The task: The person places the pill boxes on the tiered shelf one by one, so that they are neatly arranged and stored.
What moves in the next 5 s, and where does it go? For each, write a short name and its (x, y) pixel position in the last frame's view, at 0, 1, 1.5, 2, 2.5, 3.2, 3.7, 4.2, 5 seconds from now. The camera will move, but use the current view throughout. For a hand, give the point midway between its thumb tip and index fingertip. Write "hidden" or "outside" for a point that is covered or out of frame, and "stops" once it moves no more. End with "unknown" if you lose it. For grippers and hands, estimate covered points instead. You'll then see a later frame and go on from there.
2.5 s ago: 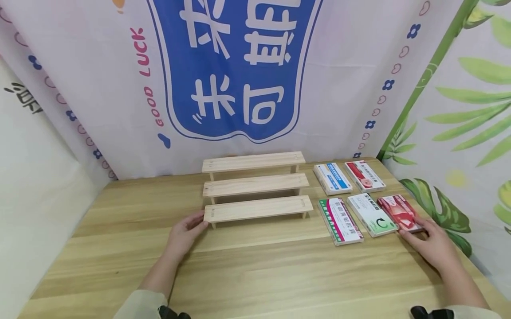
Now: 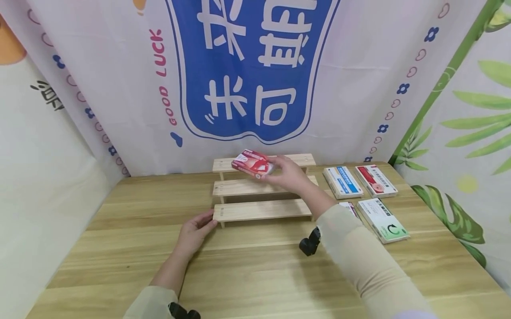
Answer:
white pill box with green circle: (383, 220) (383, 220) (383, 220) (383, 220) (383, 220) (383, 220) (384, 220) (386, 213) (345, 174)
right hand: (257, 167) (255, 158) (275, 159) (314, 170) (353, 188) (378, 220) (380, 229) (384, 222) (347, 184)

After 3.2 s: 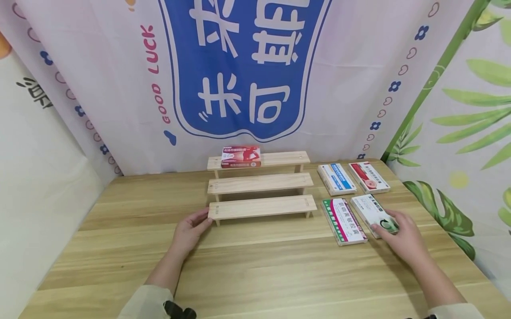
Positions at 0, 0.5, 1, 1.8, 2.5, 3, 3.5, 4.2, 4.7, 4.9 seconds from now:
white pill box with green circle: (375, 215) (376, 216) (378, 209) (338, 171) (295, 162) (287, 159) (286, 156) stops
right hand: (371, 216) (373, 225) (377, 218) (340, 180) (298, 170) (293, 164) (296, 158) (295, 154) (307, 164) (314, 171)

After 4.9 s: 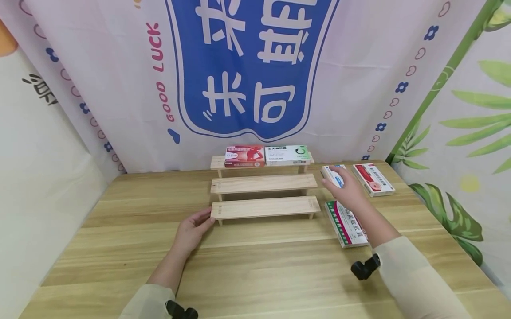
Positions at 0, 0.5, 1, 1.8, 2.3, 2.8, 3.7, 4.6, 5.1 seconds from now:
white pill box with magenta and green stripes: (347, 224) (347, 224) (346, 224) (346, 223) (348, 217) (336, 204) (270, 198) (247, 192) (245, 186)
right hand: (318, 172) (333, 198) (340, 223) (340, 236) (343, 231) (334, 217) (275, 210) (257, 198) (258, 192)

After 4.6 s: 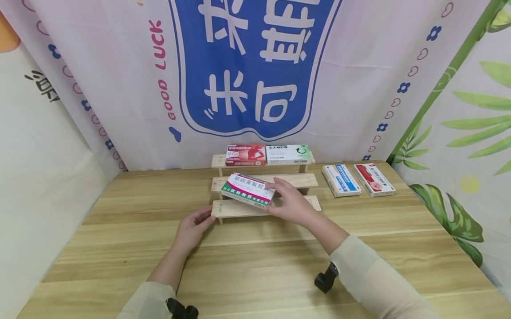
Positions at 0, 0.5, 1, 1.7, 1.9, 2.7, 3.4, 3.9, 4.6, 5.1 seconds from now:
white pill box with magenta and green stripes: (248, 191) (246, 185) (245, 182) stops
right hand: (258, 197) (259, 191) (259, 184) (263, 181) (274, 180) (345, 179) (370, 185) (372, 190) (373, 190) (374, 184)

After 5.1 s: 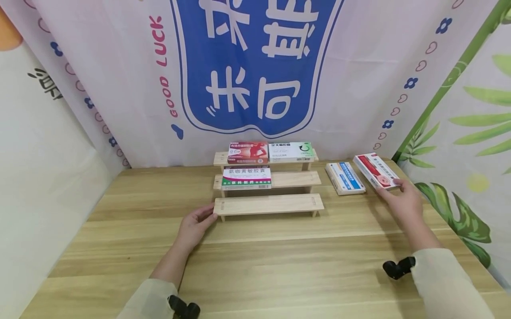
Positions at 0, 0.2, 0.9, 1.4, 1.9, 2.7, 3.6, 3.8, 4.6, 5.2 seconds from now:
white pill box with red band: (377, 172) (374, 170) (340, 181) (316, 186) (302, 185) (296, 179) stops
right hand: (379, 182) (379, 182) (351, 192) (328, 194) (314, 192) (310, 181) (332, 180) (338, 183) (341, 186) (344, 186)

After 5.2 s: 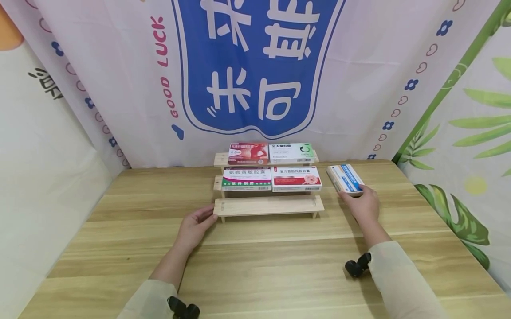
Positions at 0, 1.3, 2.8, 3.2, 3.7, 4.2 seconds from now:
blue and white pill box: (346, 179) (343, 167) (269, 219) (262, 216) (258, 211) (252, 208)
right hand: (345, 188) (352, 182) (281, 223) (274, 221) (271, 218) (266, 213)

